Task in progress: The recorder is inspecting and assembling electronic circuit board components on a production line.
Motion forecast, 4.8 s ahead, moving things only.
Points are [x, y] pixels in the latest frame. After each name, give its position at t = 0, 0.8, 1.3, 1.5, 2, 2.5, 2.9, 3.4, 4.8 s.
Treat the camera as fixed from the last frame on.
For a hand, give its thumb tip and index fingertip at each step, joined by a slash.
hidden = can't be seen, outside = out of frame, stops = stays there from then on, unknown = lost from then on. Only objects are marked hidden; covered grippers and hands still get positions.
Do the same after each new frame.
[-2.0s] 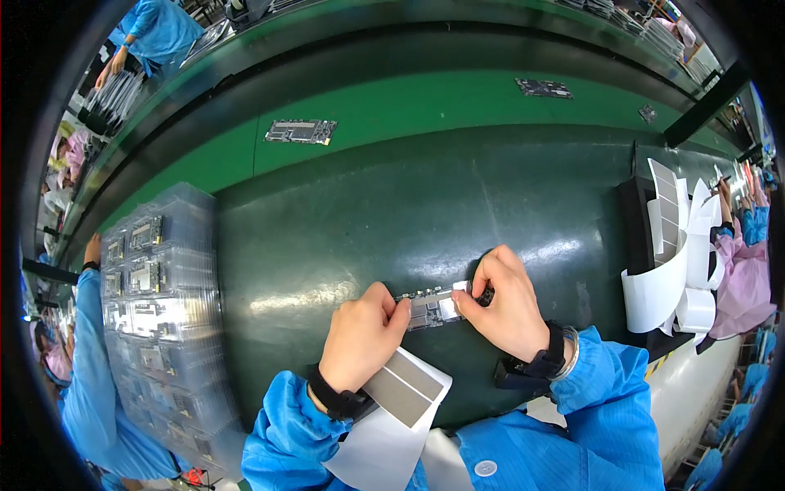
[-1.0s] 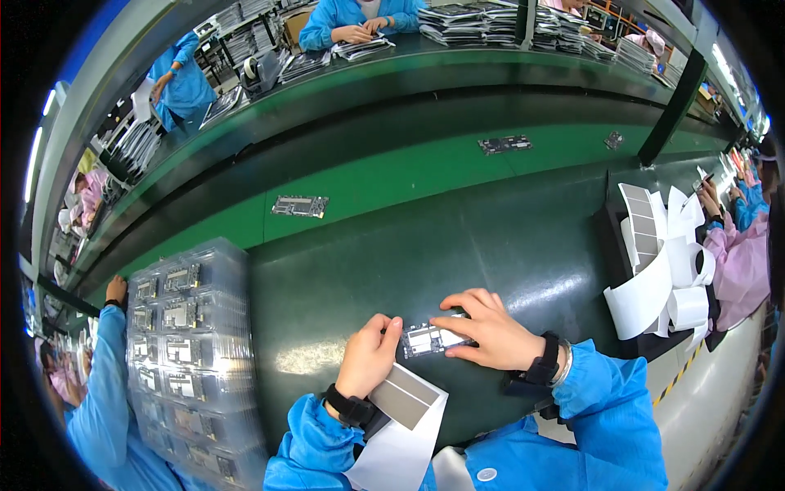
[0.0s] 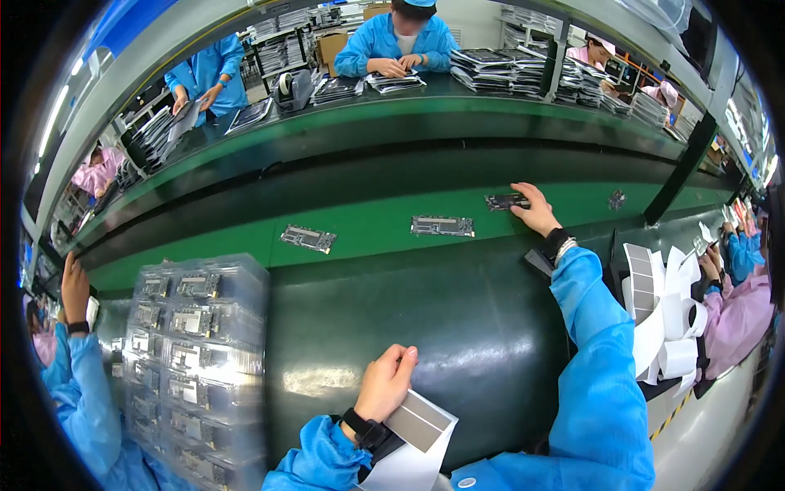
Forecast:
dark circuit board with metal shields: [508, 201] [451, 270] [461, 358] [441, 372] stops
white backing sheet with gray strips: [413, 446] [412, 442] [412, 448] [409, 450] [412, 455] [410, 457] [411, 457] [396, 458] [393, 466]
gray adhesive strip: hidden hidden hidden hidden [439, 415] [439, 417] [439, 425] [449, 358] [433, 377]
left hand: [414, 349]/[414, 362] [412, 345]/[418, 360] [410, 343]/[417, 360] [409, 344]/[417, 361] [412, 347]/[422, 364] [416, 351]/[420, 365] [420, 353]/[423, 369] [415, 353]/[425, 366] [416, 383]/[402, 390]
right hand: [512, 208]/[513, 185] [470, 257]/[465, 258] [467, 369]/[469, 360] [447, 406]/[441, 385] [429, 399]/[426, 383] [429, 405]/[423, 398] [432, 418]/[433, 410] [474, 351]/[476, 343] [452, 368]/[460, 363]

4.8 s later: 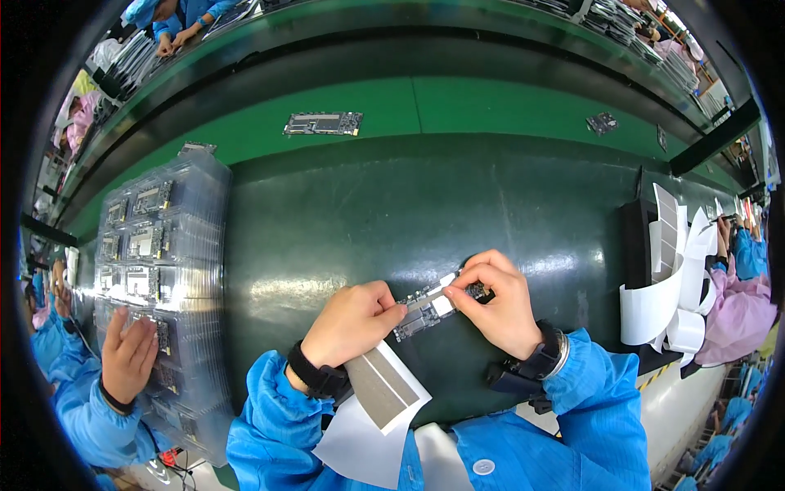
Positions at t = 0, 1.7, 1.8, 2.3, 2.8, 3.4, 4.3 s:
dark circuit board with metal shields: [437, 307] [440, 306] [440, 306] [447, 307] [462, 104] [362, 102] [362, 102]
dark circuit board with metal shields: [601, 123] [601, 123] [601, 123] [601, 123] [601, 123] [562, 111] [457, 262]
white backing sheet with gray strips: [373, 415] [369, 411] [367, 413] [376, 405] [390, 397] stops
gray adhesive strip: [426, 300] [428, 301] [426, 304] [434, 301] [455, 92] [356, 96] [356, 96]
left hand: [404, 309]/[387, 317] [399, 307]/[378, 312] [399, 308]/[374, 313] [399, 280]/[389, 297] [388, 258]/[398, 278] [387, 261]/[399, 282] [392, 255]/[410, 279]
right hand: [451, 294]/[461, 287] [459, 283]/[467, 270] [452, 286]/[462, 272] [468, 309]/[460, 269] [472, 120]/[481, 105] [533, 119]/[551, 108] [497, 229]/[488, 227]

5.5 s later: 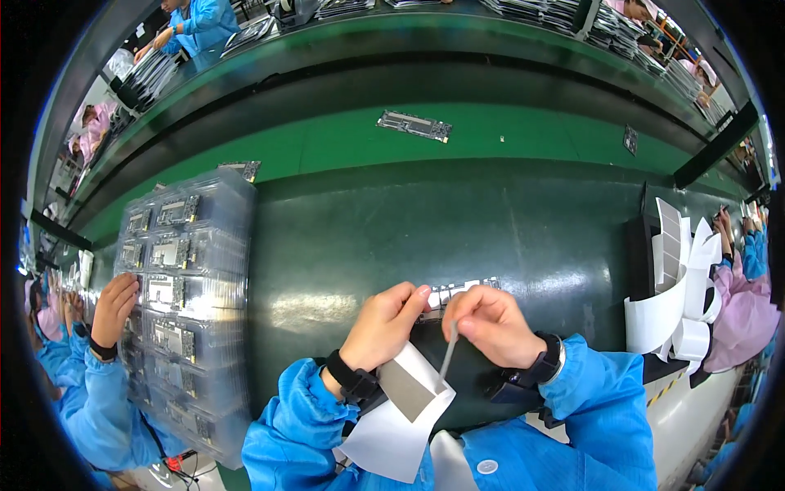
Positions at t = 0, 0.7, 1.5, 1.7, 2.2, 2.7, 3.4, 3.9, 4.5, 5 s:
dark circuit board with metal shields: [456, 296] [456, 296] [456, 296] [456, 296] [456, 296] [456, 296] [470, 290] [479, 293] [480, 293] [506, 163]
white backing sheet with gray strips: [399, 412] [398, 409] [407, 405] [409, 404] [415, 402] [416, 401] [416, 401] [413, 406] [407, 403] [415, 408]
gray adhesive strip: [448, 352] [447, 285] [448, 266] [450, 272] [462, 264] [462, 263] [479, 264] [497, 275] [489, 280] [509, 151]
gray adhesive strip: hidden hidden [395, 229] [400, 230] [410, 226] [411, 228] [417, 233] [416, 234] [398, 234] [438, 238]
left hand: [423, 288]/[424, 308] [415, 281]/[414, 283] [418, 297]/[377, 237] [418, 302]/[380, 236] [422, 302]/[390, 234] [425, 302]/[392, 236] [424, 302]/[399, 235] [423, 302]/[395, 238] [413, 299]/[380, 239] [436, 300]/[409, 242]
right hand: [458, 328]/[455, 317] [474, 284]/[477, 273] [469, 288]/[475, 282] [475, 292]/[483, 290] [475, 296]/[485, 296] [475, 296]/[485, 296] [476, 292]/[490, 287] [482, 291]/[482, 283] [472, 317]/[473, 280] [488, 189]/[496, 165]

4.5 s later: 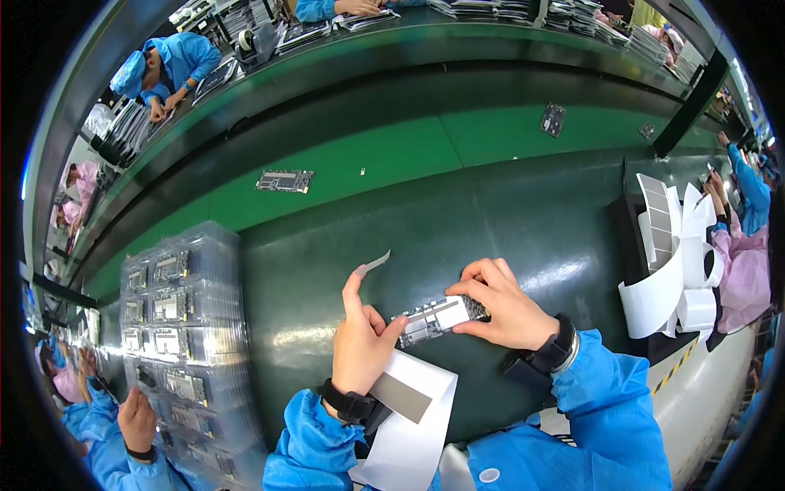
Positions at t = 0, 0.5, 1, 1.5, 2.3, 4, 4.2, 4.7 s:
dark circuit board with metal shields: [439, 318] [447, 184] [463, 131] stops
dark circuit board with metal shields: [552, 119] [552, 119] [552, 119] [539, 119] [478, 304] [442, 314] stops
gray adhesive strip: [430, 312] [439, 175] [457, 125] stops
gray adhesive strip: [375, 261] [411, 260] [412, 266] [421, 263] [431, 268] [437, 302] stops
left hand: [400, 321]/[358, 269] [419, 320]/[384, 268] [420, 321]/[391, 273] [426, 319]/[398, 271] [432, 326]/[407, 273] [406, 312]/[407, 311] [399, 307]/[397, 314] [409, 312]/[404, 314]
right hand: [460, 331]/[455, 294] [459, 201]/[464, 175] [511, 129]/[529, 115] [560, 131]/[564, 122] [489, 330]/[490, 326] [463, 294]/[465, 294] [467, 296]/[469, 294] unknown

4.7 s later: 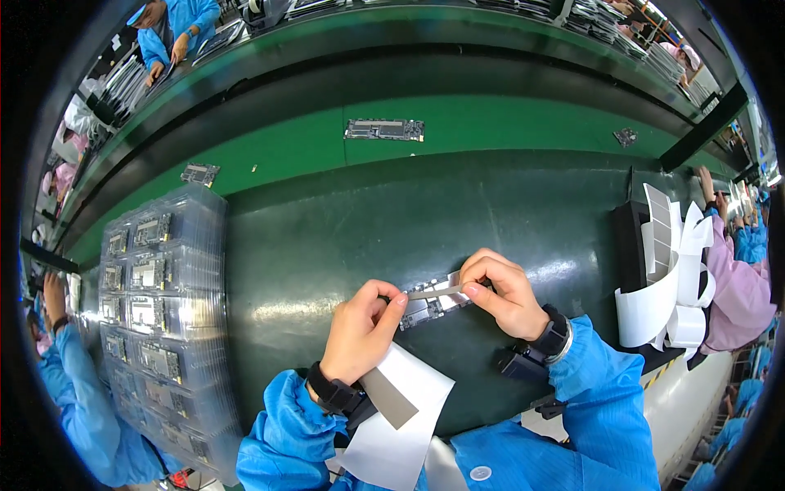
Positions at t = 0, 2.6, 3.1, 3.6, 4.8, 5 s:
dark circuit board with metal shields: [435, 302] [437, 297] [439, 295] [441, 295] [464, 313] [460, 292]
gray adhesive strip: [434, 292] [427, 284] [432, 282] [437, 284] [462, 311] [458, 289]
left hand: [401, 297]/[395, 299] [410, 303]/[397, 308] [409, 302]/[397, 307] [405, 302]/[389, 309] [385, 286]/[373, 289] [382, 282]/[376, 286]

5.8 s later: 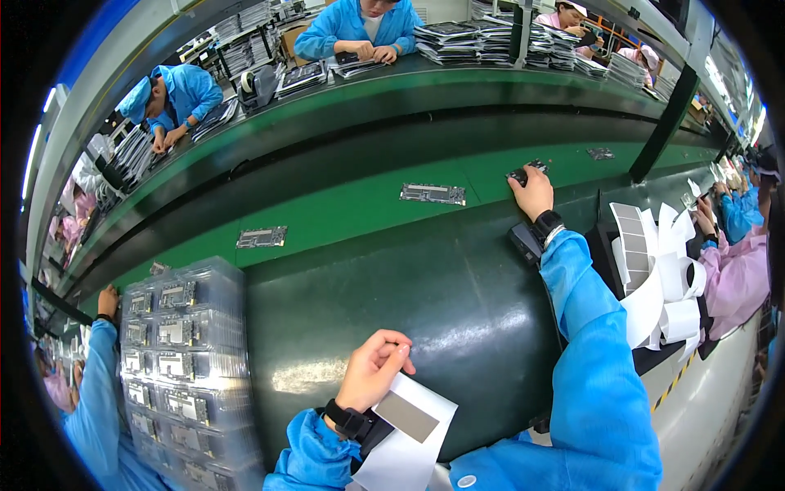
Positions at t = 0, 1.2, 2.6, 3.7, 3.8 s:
dark circuit board with metal shields: [527, 173] [436, 345] stops
white backing sheet with gray strips: [408, 436] [413, 433] [415, 456] [412, 450] [413, 449]
gray adhesive strip: hidden hidden [452, 365] [431, 343] [432, 343]
left hand: [402, 345]/[406, 341] [398, 344]/[397, 321] [412, 351]/[422, 349] [412, 353]/[400, 360] [413, 353]/[402, 360]
right hand: [509, 179]/[524, 166] [468, 326]/[462, 320] [462, 337]/[459, 336] [454, 336]/[460, 330] [455, 336]/[462, 332]

